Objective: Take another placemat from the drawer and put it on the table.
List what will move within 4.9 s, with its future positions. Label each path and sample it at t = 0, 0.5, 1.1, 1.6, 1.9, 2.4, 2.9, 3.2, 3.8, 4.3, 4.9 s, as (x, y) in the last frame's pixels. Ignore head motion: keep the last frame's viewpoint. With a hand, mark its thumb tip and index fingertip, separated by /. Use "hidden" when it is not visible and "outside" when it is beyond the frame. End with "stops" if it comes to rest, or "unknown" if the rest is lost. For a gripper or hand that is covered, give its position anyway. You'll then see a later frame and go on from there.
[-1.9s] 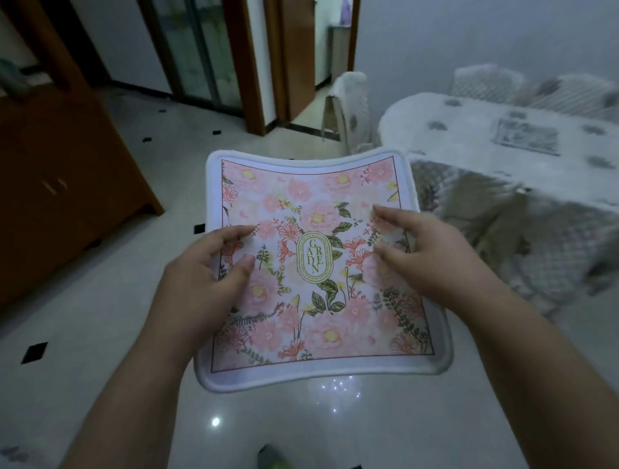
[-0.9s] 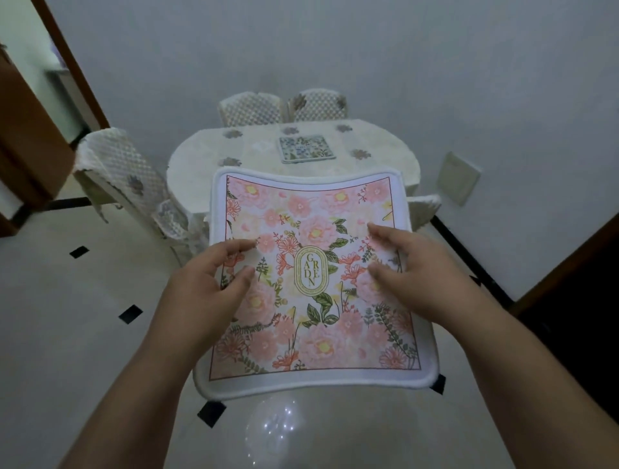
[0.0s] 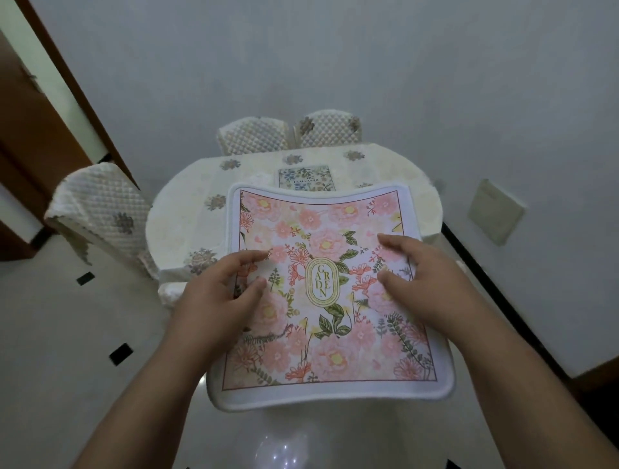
pink floral placemat: (322, 281) (327, 225) (307, 169) (305, 163) (307, 162) (308, 173) (306, 174) (305, 173) (302, 200) (309, 168) (337, 171)
left hand: (264, 279)/(265, 251) (280, 224)/(283, 201) (275, 169)/(274, 146) (279, 162)/(276, 150) (283, 163)/(278, 156) (291, 200)/(280, 190) (288, 203)/(280, 196) (285, 197)/(280, 195) (281, 204)/(283, 199) (285, 173)/(284, 161) (307, 183)/(302, 165)
right hand: (382, 269)/(381, 231) (373, 216)/(369, 190) (342, 171)/(340, 153) (336, 160)/(332, 157) (331, 162)/(333, 159) (329, 194)/(340, 183) (328, 193)/(339, 182) (330, 187)/(335, 179) (326, 208)/(323, 204) (336, 171)/(336, 159) (371, 170)/(367, 151)

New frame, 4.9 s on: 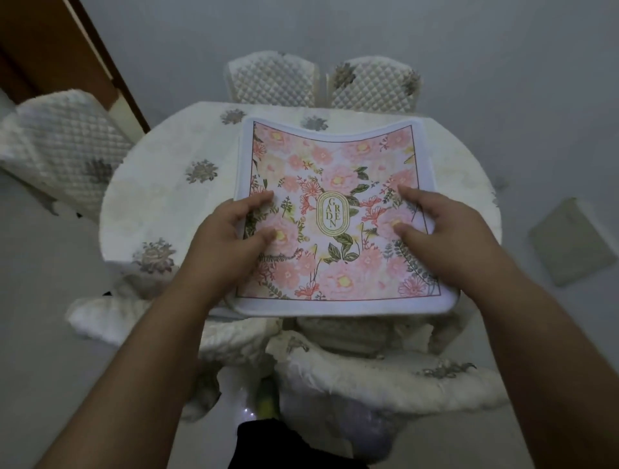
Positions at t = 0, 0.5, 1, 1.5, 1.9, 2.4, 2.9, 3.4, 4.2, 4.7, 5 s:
pink floral placemat: (333, 213) (176, 390) outside outside outside outside outside outside outside outside outside
left hand: (272, 228)/(270, 191) (81, 468)/(50, 431) outside unknown
right hand: (398, 224)/(400, 183) (269, 351)/(248, 298) outside outside outside outside outside outside outside outside outside

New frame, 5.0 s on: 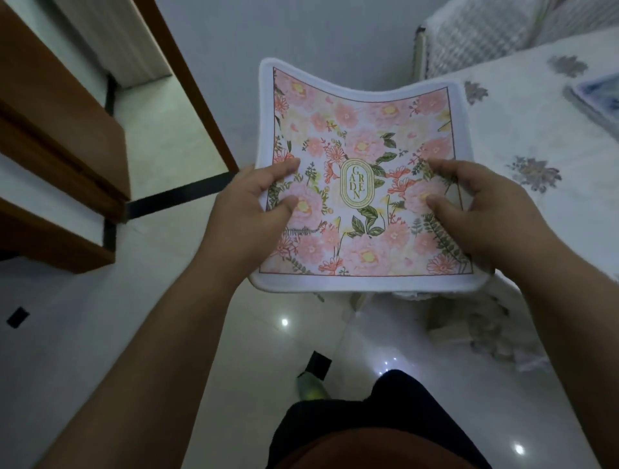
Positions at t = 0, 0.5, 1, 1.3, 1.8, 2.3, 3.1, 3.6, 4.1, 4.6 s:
pink floral placemat: (357, 184) (454, 139) (532, 96) (548, 105) (499, 151) (487, 170) (487, 168) (488, 170) (483, 179) (485, 176)
left hand: (294, 192)/(294, 155) (390, 133)/(414, 98) (450, 96)/(487, 56) (465, 93)/(485, 58) (446, 120)/(463, 110) (432, 145)/(443, 137) (454, 187)/(471, 177) (443, 167)/(448, 148) (513, 165)/(528, 154) (499, 153)/(499, 132)
right hand: (429, 195)/(431, 155) (507, 187)/(531, 148) (582, 138)/(604, 106) (580, 153)/(604, 124) (505, 201)/(521, 179) (500, 219)/(512, 207) (451, 196)/(474, 189) (474, 215)/(505, 215) (517, 173)/(540, 171) (540, 189)/(573, 193)

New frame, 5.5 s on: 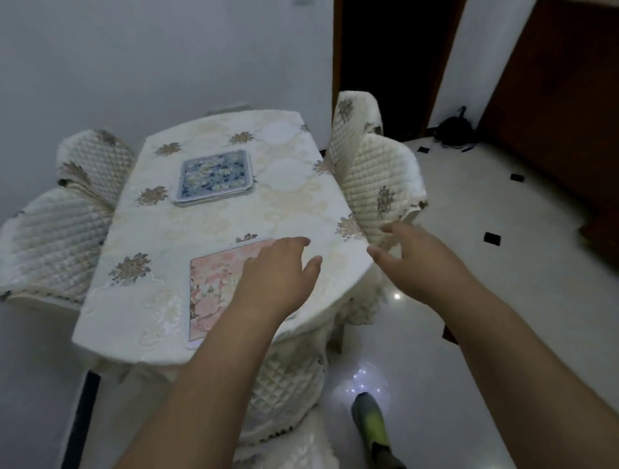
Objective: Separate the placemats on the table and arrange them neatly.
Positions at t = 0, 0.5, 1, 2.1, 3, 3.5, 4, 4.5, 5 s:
left hand: (318, 253)/(308, 235) outside/(581, 286) outside (532, 118)/(521, 112) (435, 88)/(416, 88) (362, 98)/(345, 101) (324, 119)/(308, 124) (288, 146)/(273, 152) (247, 170)/(239, 182)
right hand: (369, 245)/(381, 224) outside outside (572, 122)/(570, 112) (456, 74)/(445, 69) (376, 83)/(363, 79) (329, 105)/(315, 103) (284, 131)/(272, 132) (242, 147)/(237, 147)

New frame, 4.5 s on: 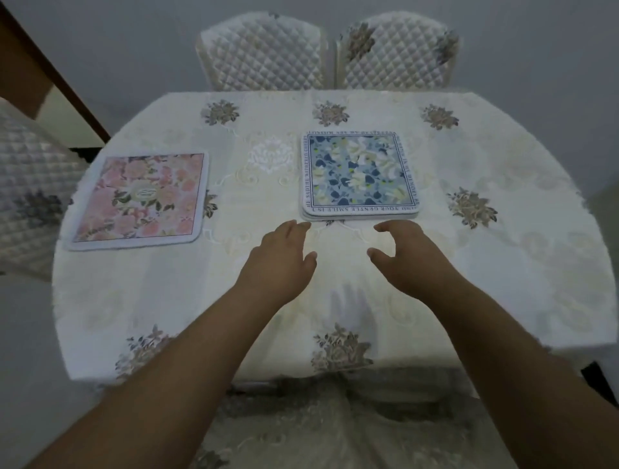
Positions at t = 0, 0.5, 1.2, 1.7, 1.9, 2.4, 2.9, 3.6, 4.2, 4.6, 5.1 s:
blue floral placemat: (357, 170) (359, 171) (363, 167) (394, 169) (396, 168) (358, 214) (277, 275) stops
left hand: (313, 253)/(304, 223) (327, 201)/(312, 194) (326, 181)/(313, 180) (350, 186)/(336, 173) (352, 183)/(339, 172) (314, 225)/(304, 219) (206, 309)/(202, 323) (205, 313)/(196, 315) (270, 318)/(266, 289) (225, 320)/(213, 289) (264, 250)/(259, 228)
right hand: (369, 250)/(377, 227) (406, 199)/(424, 195) (415, 184)/(422, 181) (448, 199)/(465, 185) (451, 199)/(458, 190) (414, 248)/(425, 216) (333, 323)/(336, 287) (326, 320)/(327, 294) (273, 322)/(279, 291) (309, 319)/(321, 288) (279, 255)/(288, 231)

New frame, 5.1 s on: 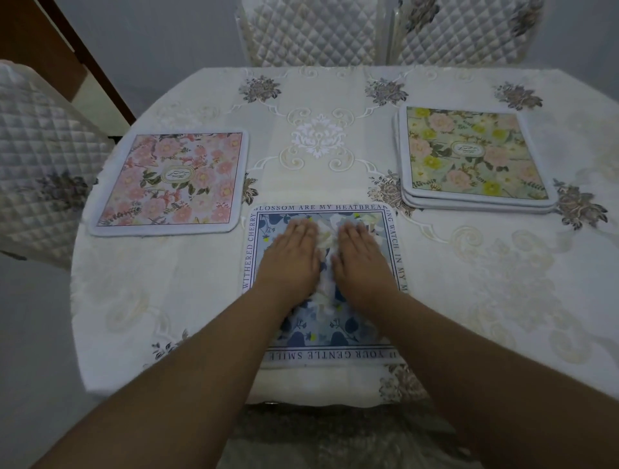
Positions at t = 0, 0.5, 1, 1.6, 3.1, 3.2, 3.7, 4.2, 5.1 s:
blue floral placemat: (325, 276) (326, 273) (324, 279) (312, 269) stops
green placemat with yellow and pink flowers: (468, 150) (468, 150) (468, 150) (470, 149) outside hidden hidden outside (554, 285)
left hand: (317, 245)/(310, 219) (287, 231)/(263, 203) (286, 228)/(267, 205) (433, 179)/(413, 169) unknown
right hand: (336, 251)/(345, 224) (364, 226)/(378, 200) (386, 218)/(391, 197) (520, 198)/(529, 192) unknown

